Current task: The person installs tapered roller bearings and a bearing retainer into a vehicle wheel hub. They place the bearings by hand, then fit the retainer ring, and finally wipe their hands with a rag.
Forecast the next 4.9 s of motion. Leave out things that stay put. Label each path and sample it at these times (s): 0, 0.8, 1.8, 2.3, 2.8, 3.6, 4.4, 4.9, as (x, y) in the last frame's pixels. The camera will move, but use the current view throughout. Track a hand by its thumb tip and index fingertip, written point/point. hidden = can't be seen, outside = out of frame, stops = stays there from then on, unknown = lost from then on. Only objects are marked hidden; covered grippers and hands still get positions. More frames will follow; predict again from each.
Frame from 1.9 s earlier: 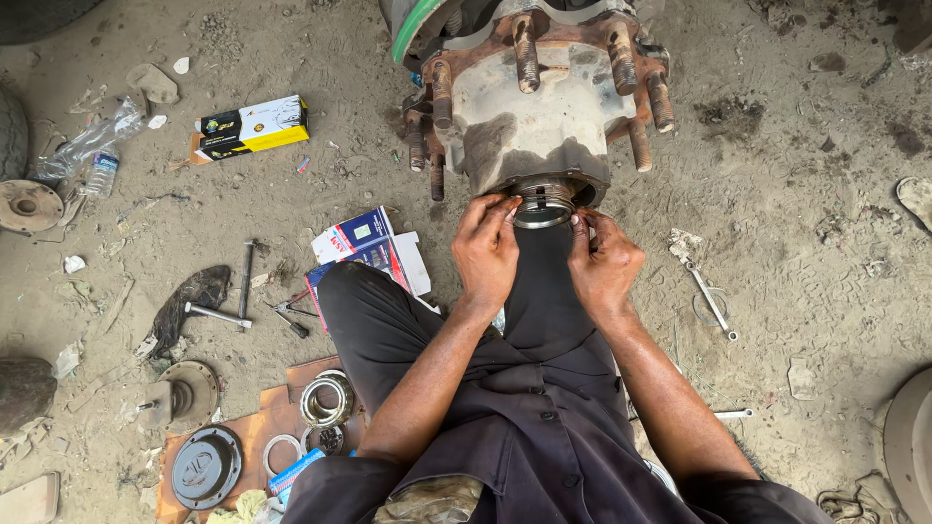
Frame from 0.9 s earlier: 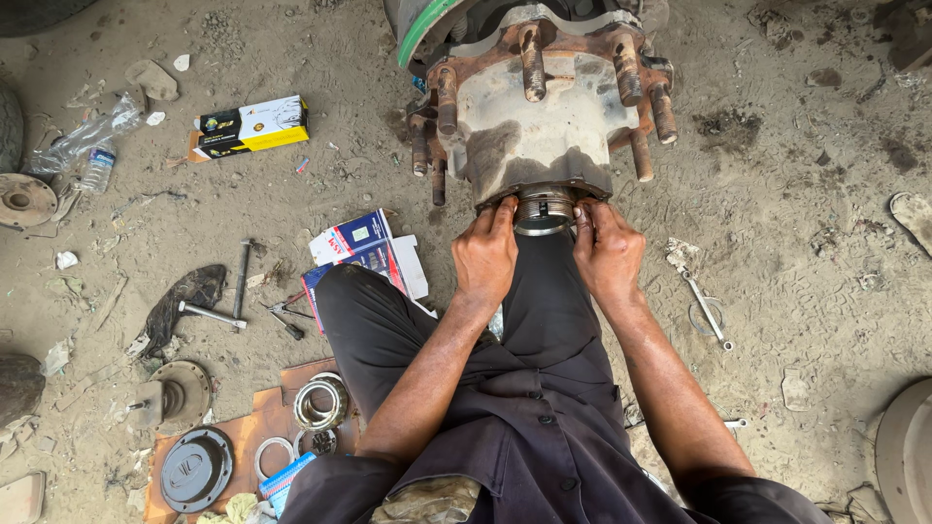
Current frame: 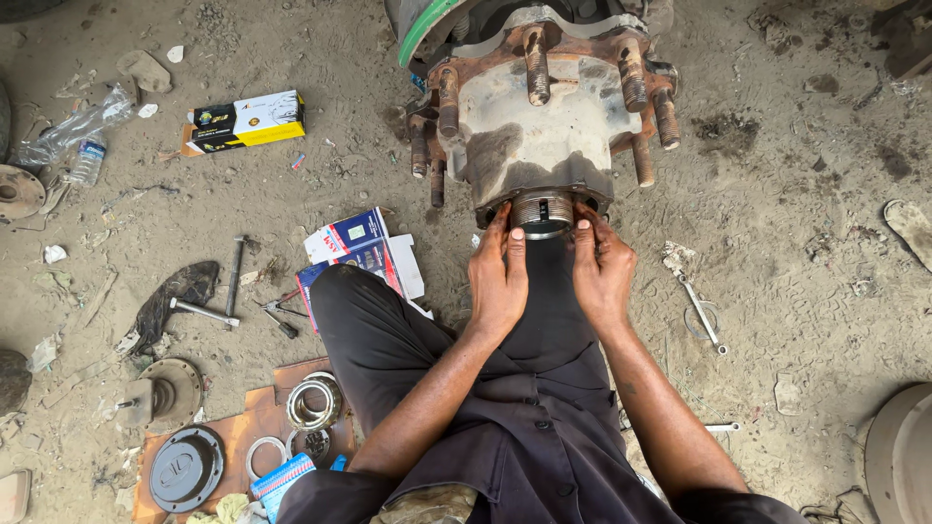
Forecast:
thin metal shim ring: hidden hidden (544, 265) (546, 229) (543, 219) hidden hidden hidden
left hand: (517, 232)/(505, 207) (517, 218)/(511, 197) (510, 259)/(524, 253) (513, 238)/(509, 228) (505, 232)/(506, 222) (506, 246)/(508, 205) (514, 237)/(505, 205) (516, 241)/(510, 207)
right hand: (582, 222)/(580, 206) (593, 235)/(587, 205) (600, 265)/(573, 255) (578, 238)/(581, 229) (582, 231)/(584, 220) (586, 230)/(583, 207) (584, 241)/(580, 210) (579, 222)/(580, 210)

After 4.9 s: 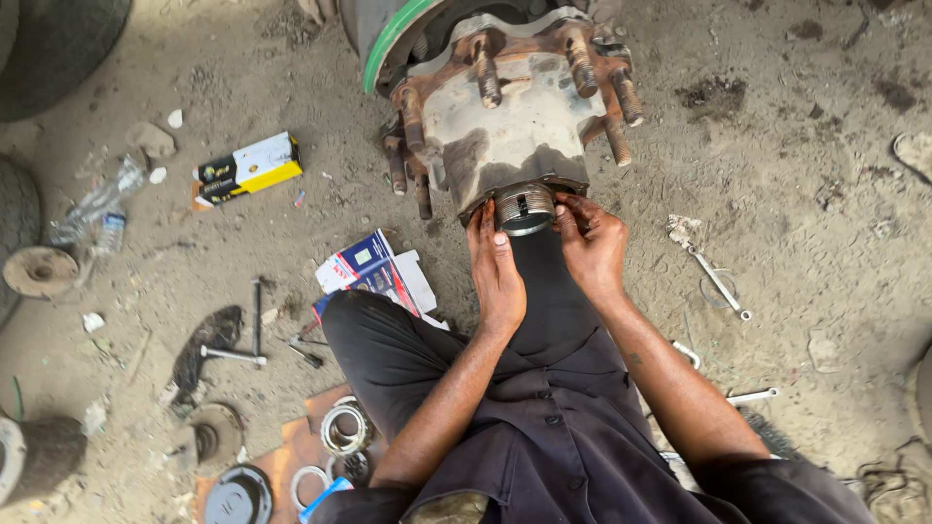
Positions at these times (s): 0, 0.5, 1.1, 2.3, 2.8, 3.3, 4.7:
tapered roller bearing: (344, 428) (344, 428) (344, 428) (330, 430) (336, 431) (264, 413) (547, 236)
left hand: (498, 237)/(491, 205) (497, 235)/(492, 202) (498, 228)/(495, 199) (346, 421)/(341, 423) (355, 421)/(351, 425) (276, 414)/(267, 421) (533, 251)/(518, 208)

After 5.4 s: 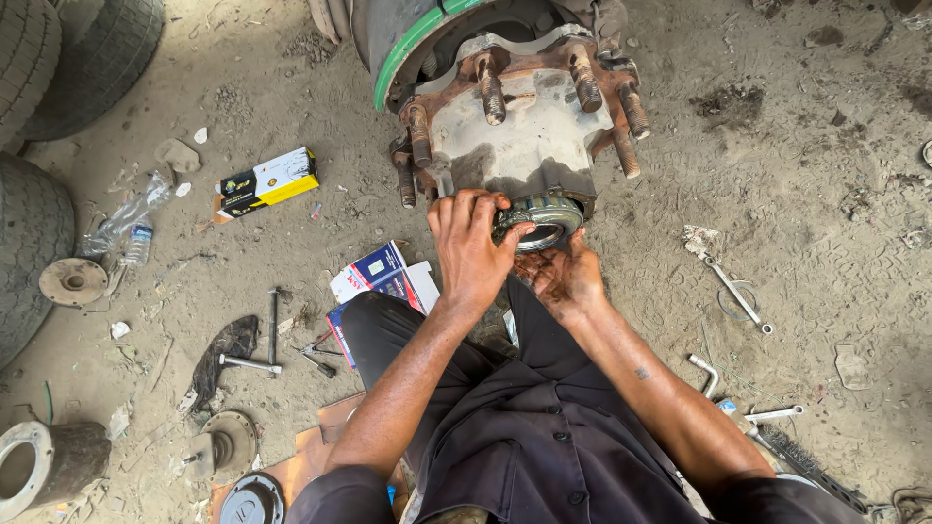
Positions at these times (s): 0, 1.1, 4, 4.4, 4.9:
wide flat steel washer: (365, 418) (365, 418) (306, 363) (464, 297) (545, 242)
left hand: (533, 229)/(503, 204) (498, 232)/(451, 199) (293, 384)/(304, 383) (441, 311)/(442, 299) (524, 249)/(525, 224)
right hand: (583, 227)/(525, 234) (561, 212)/(587, 174) (653, 252)/(659, 246) (595, 283)/(576, 286) (591, 231)/(530, 251)

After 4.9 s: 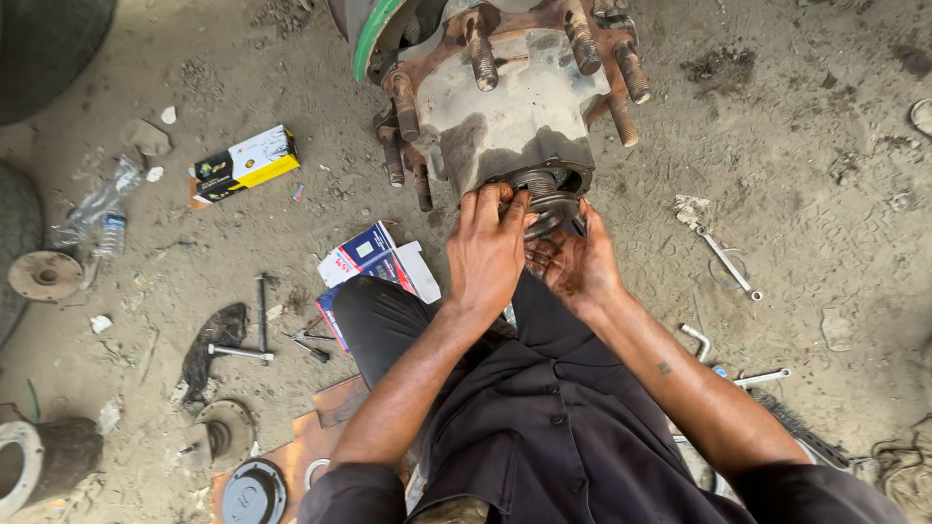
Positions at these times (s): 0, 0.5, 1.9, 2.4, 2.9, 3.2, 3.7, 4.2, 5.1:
wide flat steel washer: (543, 214) (537, 188) hidden hidden hidden hidden hidden hidden hidden
narrow flat steel washer: (320, 476) (320, 476) (320, 476) (324, 480) (322, 481) (286, 447) (362, 390) (530, 263) (547, 206)
left hand: (523, 222)/(522, 196) (510, 215)/(516, 187) (336, 294)/(327, 296) (336, 453)/(333, 459) (299, 449)/(295, 457) (287, 401)/(281, 405) (348, 266)/(362, 253) (530, 255)/(507, 228) (532, 230)/(533, 203)
right hand: (590, 201)/(527, 224) (584, 189)/(520, 210) (540, 224)/(526, 245) unknown

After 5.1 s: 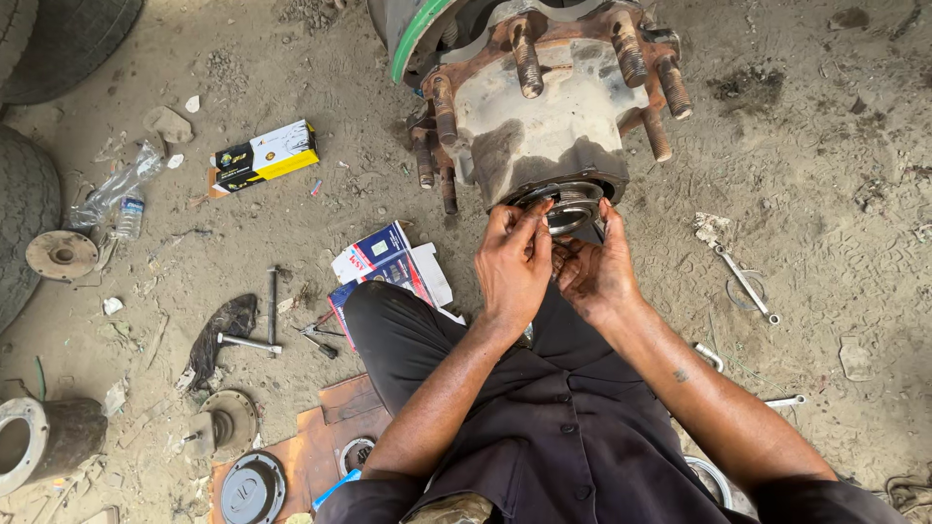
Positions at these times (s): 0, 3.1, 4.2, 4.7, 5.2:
thick round retainer nut: (360, 458) (298, 409) (535, 273) (578, 289) (569, 273)
left hand: (543, 228)/(546, 202) (289, 409)/(287, 413) (498, 244)/(526, 256) (518, 252)/(561, 267) (526, 271)/(537, 271)
right hand: (614, 199)/(548, 233) (698, 264)/(691, 267) (561, 306)/(551, 237) (634, 286)/(563, 259) (630, 257)/(547, 255)

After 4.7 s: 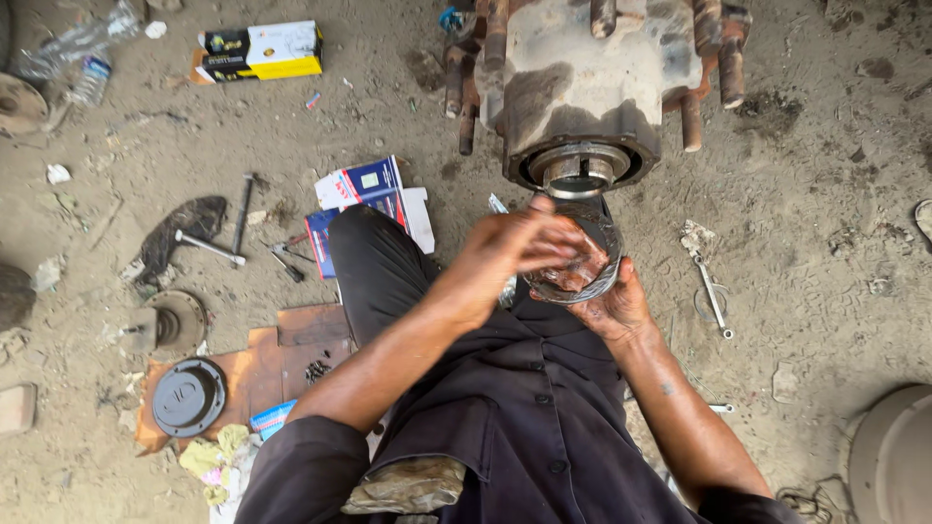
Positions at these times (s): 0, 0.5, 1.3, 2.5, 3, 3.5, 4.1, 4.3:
thick round retainer nut: (574, 259) (569, 242) (554, 245) (573, 261) (566, 242) (587, 200) (585, 193) (582, 191)
left hand: (536, 204)/(568, 231) (530, 229)/(539, 232) (536, 235)/(549, 239) (519, 238)/(537, 233) (507, 234)/(516, 221) (544, 220)/(535, 192) (546, 199)/(542, 171) (547, 199)/(544, 171)
right hand: (632, 265)/(565, 228) (635, 237)/(551, 220) (556, 281)/(582, 219) (629, 276)/(555, 229) (577, 268)/(579, 213) (555, 204)/(621, 190) (565, 186)/(605, 183) (569, 185)/(602, 184)

